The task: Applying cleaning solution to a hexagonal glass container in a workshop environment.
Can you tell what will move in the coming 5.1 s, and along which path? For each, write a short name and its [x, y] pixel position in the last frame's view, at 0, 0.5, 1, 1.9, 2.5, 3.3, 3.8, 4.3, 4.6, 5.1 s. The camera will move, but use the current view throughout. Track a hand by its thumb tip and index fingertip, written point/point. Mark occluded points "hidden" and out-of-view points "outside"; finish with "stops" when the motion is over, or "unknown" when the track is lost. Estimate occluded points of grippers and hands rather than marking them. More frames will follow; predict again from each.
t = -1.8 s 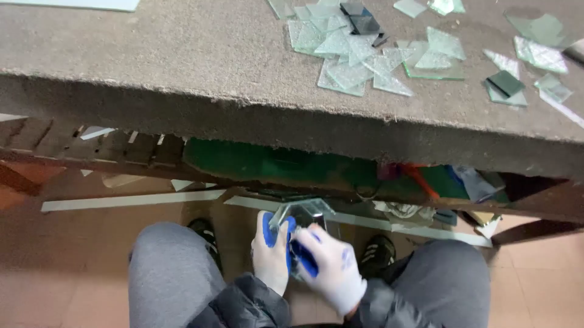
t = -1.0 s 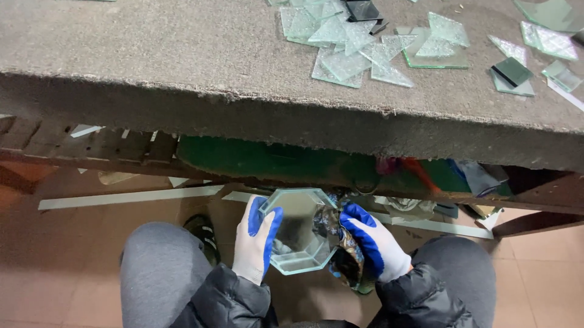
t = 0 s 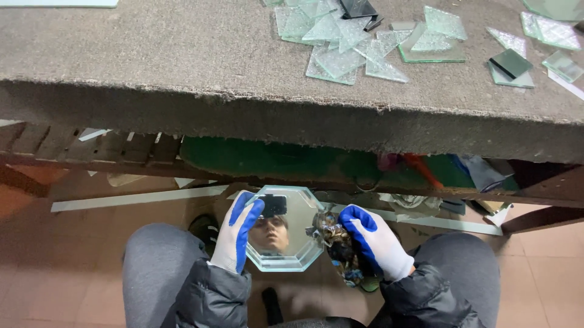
polygonal glass container with mirror base: [282, 228] [281, 223] [275, 223] [303, 236] [255, 251] [256, 256] [260, 251] [287, 238] [293, 237] [289, 253]
brown and blue patterned cloth: [339, 246] [340, 235] [358, 212] [340, 204] [300, 222] [308, 225] [320, 259] [349, 240] [333, 234] [313, 252]
left hand: [258, 206]/[247, 190] [256, 200]/[255, 207] [253, 202]/[242, 192] [278, 208]/[298, 203] [235, 212]/[283, 225] [233, 220]/[263, 223] [245, 208]/[269, 207] [253, 215]/[257, 194] [274, 212]/[280, 201] [276, 229]/[283, 216]
right hand: [344, 214]/[350, 229] [342, 223]/[335, 210] [370, 207]/[370, 194] [352, 205]/[344, 189] [287, 230]/[281, 229] [333, 218]/[327, 201] [334, 253]/[312, 253] [363, 270]/[364, 231] [367, 235]/[345, 276] [328, 271]/[335, 316]

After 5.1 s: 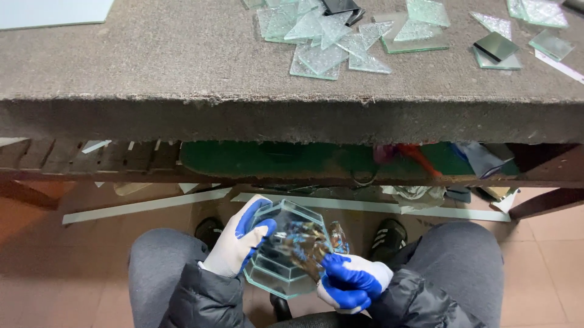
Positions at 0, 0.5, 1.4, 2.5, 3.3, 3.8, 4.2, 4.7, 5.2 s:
polygonal glass container with mirror base: [287, 248] [285, 243] [286, 234] [287, 229] [270, 223] [285, 223] [278, 222] [292, 210] [283, 204]
brown and blue patterned cloth: [312, 246] [306, 258] [310, 242] [309, 237] [330, 218] [303, 224] [321, 223] [323, 213] [326, 201]
left hand: [271, 225]/[280, 212] [270, 208]/[270, 201] [267, 201]/[268, 204] [267, 198]/[257, 196] [246, 198]/[232, 198] [271, 206]/[264, 212] [255, 199]/[243, 199] [260, 206]/[259, 193] [275, 215]/[256, 200]
right hand: [327, 264]/[336, 307] [300, 278]/[342, 307] [312, 257]/[322, 269] [309, 253]/[321, 263] [334, 222]/[339, 231] [283, 247]/[293, 239] [314, 205]/[319, 200] [311, 218]/[323, 195] [335, 192]/[335, 192]

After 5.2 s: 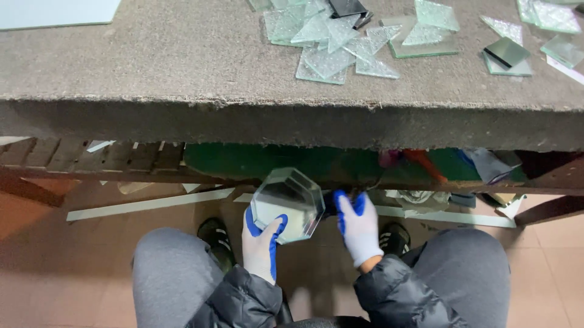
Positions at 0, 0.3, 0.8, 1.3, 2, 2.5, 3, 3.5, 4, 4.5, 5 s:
polygonal glass container with mirror base: [287, 206] [286, 217] [295, 232] [305, 232] [300, 228] [303, 230] [310, 228] [294, 223] [291, 225] [296, 218] [289, 222]
brown and blue patterned cloth: [330, 204] [325, 204] [306, 214] [325, 212] [313, 223] [319, 219] [341, 183] [312, 219] [310, 217] [343, 201] [321, 223]
left hand: [280, 217]/[261, 201] [295, 224]/[283, 205] [307, 234]/[296, 209] [310, 240]/[297, 211] [297, 219]/[287, 201] [308, 228]/[292, 205] [293, 218]/[285, 202] [277, 215]/[267, 201] [278, 217]/[266, 202] [269, 211]/[266, 200] [268, 210]/[265, 200]
right hand: [340, 195]/[339, 195] [343, 190]/[348, 172] [308, 206]/[319, 208] [320, 195]/[328, 198] [308, 205]/[314, 189] [321, 197]/[324, 192] [339, 178]/[344, 178] [307, 210]/[317, 205] [309, 210]/[317, 197] [330, 196]/[327, 191] [309, 237]/[318, 182]

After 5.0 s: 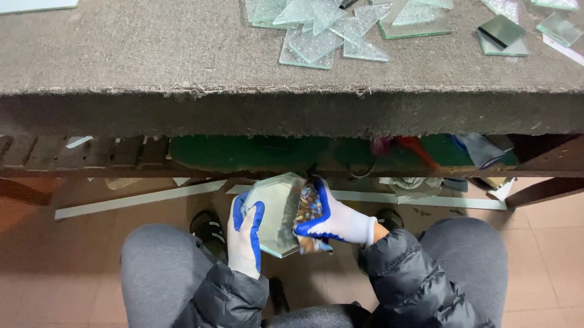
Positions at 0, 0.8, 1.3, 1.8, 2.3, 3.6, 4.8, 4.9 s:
polygonal glass container with mirror base: [278, 214] [283, 218] [284, 217] [284, 218] [284, 219] [295, 223] [293, 227] [290, 228]
brown and blue patterned cloth: [311, 214] [292, 213] [296, 214] [299, 206] [301, 213] [305, 212] [303, 214] [301, 224]
left hand: [256, 203]/[254, 192] [272, 201]/[259, 194] [272, 202]/[260, 196] [269, 202]/[258, 196] [269, 201]/[263, 197] [260, 207]/[259, 192] [260, 207]/[271, 189] [250, 207]/[275, 194]
right hand: [299, 229]/[307, 172] [283, 243]/[295, 179] [285, 234]/[291, 207] [284, 228]/[289, 185] [289, 230]/[294, 175] [300, 217]/[301, 177] [294, 215]/[296, 179] [289, 243]/[297, 177]

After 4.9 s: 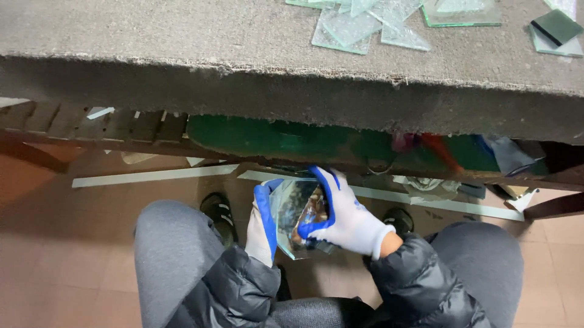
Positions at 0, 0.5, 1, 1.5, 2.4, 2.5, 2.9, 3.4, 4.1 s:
brown and blue patterned cloth: [313, 214] [319, 195] [329, 189] [328, 190] [321, 204] stops
left hand: [262, 193]/[288, 182] [275, 198]/[291, 181] [287, 198]/[281, 180] [287, 202]/[276, 178] [282, 198]/[273, 175] stops
right hand: [299, 232]/[312, 167] [313, 191]/[312, 166] [321, 182]/[318, 170] [320, 184]/[322, 167] [311, 205]/[318, 165] [312, 204]/[318, 166] [311, 200]/[318, 166] stops

